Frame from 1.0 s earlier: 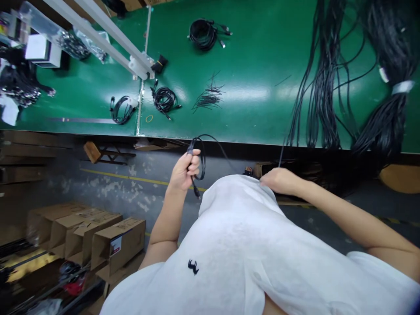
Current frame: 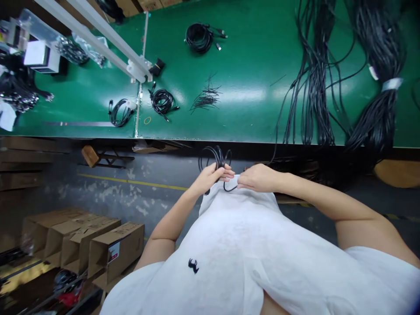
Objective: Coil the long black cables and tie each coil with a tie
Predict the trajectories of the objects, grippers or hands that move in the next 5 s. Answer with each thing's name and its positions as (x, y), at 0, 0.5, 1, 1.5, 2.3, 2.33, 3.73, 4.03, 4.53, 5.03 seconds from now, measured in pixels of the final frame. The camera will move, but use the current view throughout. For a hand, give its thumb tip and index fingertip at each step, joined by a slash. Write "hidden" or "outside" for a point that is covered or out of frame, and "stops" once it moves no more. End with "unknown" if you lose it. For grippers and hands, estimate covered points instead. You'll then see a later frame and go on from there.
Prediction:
black USB cable: (217, 164) (230, 172) (197, 165) (230, 175) (199, 173) (199, 173) (211, 152) (208, 148) (217, 170) (205, 165)
left hand: (224, 167)/(227, 167) (234, 177)/(238, 181) (191, 164)/(194, 149) (219, 179)/(226, 181) (188, 168)/(192, 157) (187, 167)/(191, 157) (209, 163)/(214, 165) (206, 153)/(213, 163) (201, 160)/(212, 168) (197, 172)/(203, 178)
right hand: (237, 190)/(242, 188) (246, 169)/(248, 172) (274, 178)/(273, 181) (252, 151)/(256, 156) (280, 155)/(276, 149) (280, 156)/(276, 150) (216, 152)/(221, 157) (215, 149)/(219, 158) (216, 153)/(211, 153) (204, 165)/(202, 151)

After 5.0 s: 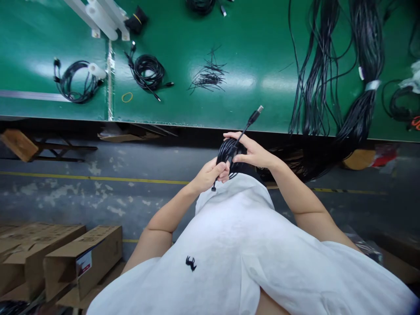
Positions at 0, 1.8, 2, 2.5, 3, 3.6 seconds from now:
black USB cable: (231, 156) (201, 108) (207, 106) (205, 117) (193, 122) (203, 130)
black twist tie: hidden hidden (242, 114) (210, 122) hidden hidden
left hand: (228, 164)/(227, 170) (208, 107)/(211, 118) (213, 107)/(218, 118) (207, 124)/(208, 125) (203, 131)/(203, 129) (209, 126)/(210, 122)

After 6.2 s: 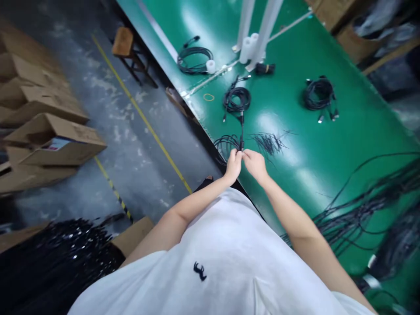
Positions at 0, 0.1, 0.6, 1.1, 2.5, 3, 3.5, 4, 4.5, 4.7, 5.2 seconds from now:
black USB cable: (228, 147) (229, 146) (256, 139) (237, 102) (240, 100) stops
black USB cable: hidden hidden hidden hidden outside (263, 288) (239, 229) (227, 230) (226, 225) (204, 186) (223, 231)
left hand: (240, 151)/(242, 152) (242, 152)/(243, 153) (253, 125)/(253, 131) (232, 95)/(230, 91) (262, 303)/(279, 293) (231, 227)/(226, 227) (222, 226)/(223, 226) (224, 227)/(227, 220) (222, 214)/(216, 223) (197, 175)/(206, 180) (215, 234)/(214, 239)
right hand: (241, 154)/(244, 160) (242, 154)/(247, 160) (258, 157)/(257, 166) (237, 186)/(233, 190) unknown

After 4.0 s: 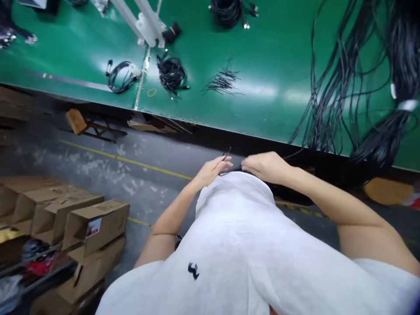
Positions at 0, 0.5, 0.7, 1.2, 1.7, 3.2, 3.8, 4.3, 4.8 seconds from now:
black USB cable: (231, 163) (226, 159) (187, 146) (226, 162) (217, 155) (207, 152) (215, 140) (200, 156) (226, 167)
left hand: (224, 159)/(228, 158) (210, 147)/(212, 158) (166, 133)/(175, 131) (211, 161)/(217, 168) (232, 159)/(233, 162) (191, 148)/(197, 147) (190, 136)/(189, 146) (212, 153)/(216, 153) (210, 163)/(217, 166)
right hand: (247, 166)/(249, 168) (254, 137)/(249, 141) (265, 153)/(262, 157) (255, 141)/(252, 148) (234, 178)/(238, 179) (311, 118)/(321, 120) unknown

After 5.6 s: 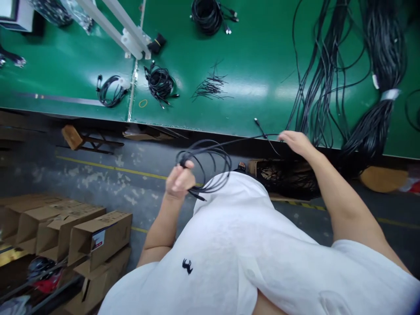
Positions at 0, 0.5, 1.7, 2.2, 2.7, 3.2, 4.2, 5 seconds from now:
black USB cable: (207, 165) (214, 164) (217, 169) (222, 185) (207, 150) (202, 164) (191, 135) (202, 123)
left hand: (186, 165)/(194, 165) (225, 174)/(230, 174) (230, 180)/(232, 184) (233, 205)/(232, 210) (199, 156)/(205, 161) (182, 162)/(192, 178) (184, 144)/(193, 151) (195, 124)/(204, 132)
right hand: (274, 141)/(273, 148) (235, 170)/(237, 174) (237, 173)/(232, 175) (218, 177)/(209, 172) (215, 148)/(217, 155) (207, 151)/(203, 142) (197, 136)/(200, 143) (196, 120)/(199, 127)

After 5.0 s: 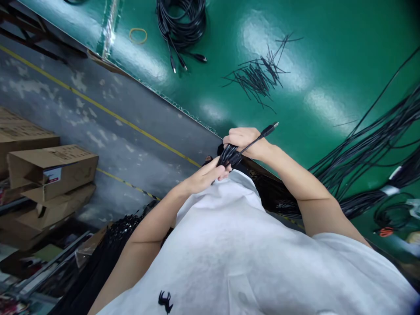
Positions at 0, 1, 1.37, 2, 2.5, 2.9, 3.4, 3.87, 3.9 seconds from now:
black USB cable: (230, 155) (230, 135) (229, 128) (208, 139) (206, 147) (207, 130) (220, 118) (213, 94) (214, 95)
black twist tie: hidden (242, 149) (232, 138) hidden hidden hidden hidden hidden hidden
right hand: (224, 144)/(221, 147) (249, 146)/(247, 144) (232, 135)/(232, 139) (208, 147)/(207, 141) (214, 140)/(217, 140) (213, 120)/(216, 121) (219, 114)/(223, 117) (224, 109)/(223, 109) (225, 107)/(225, 107)

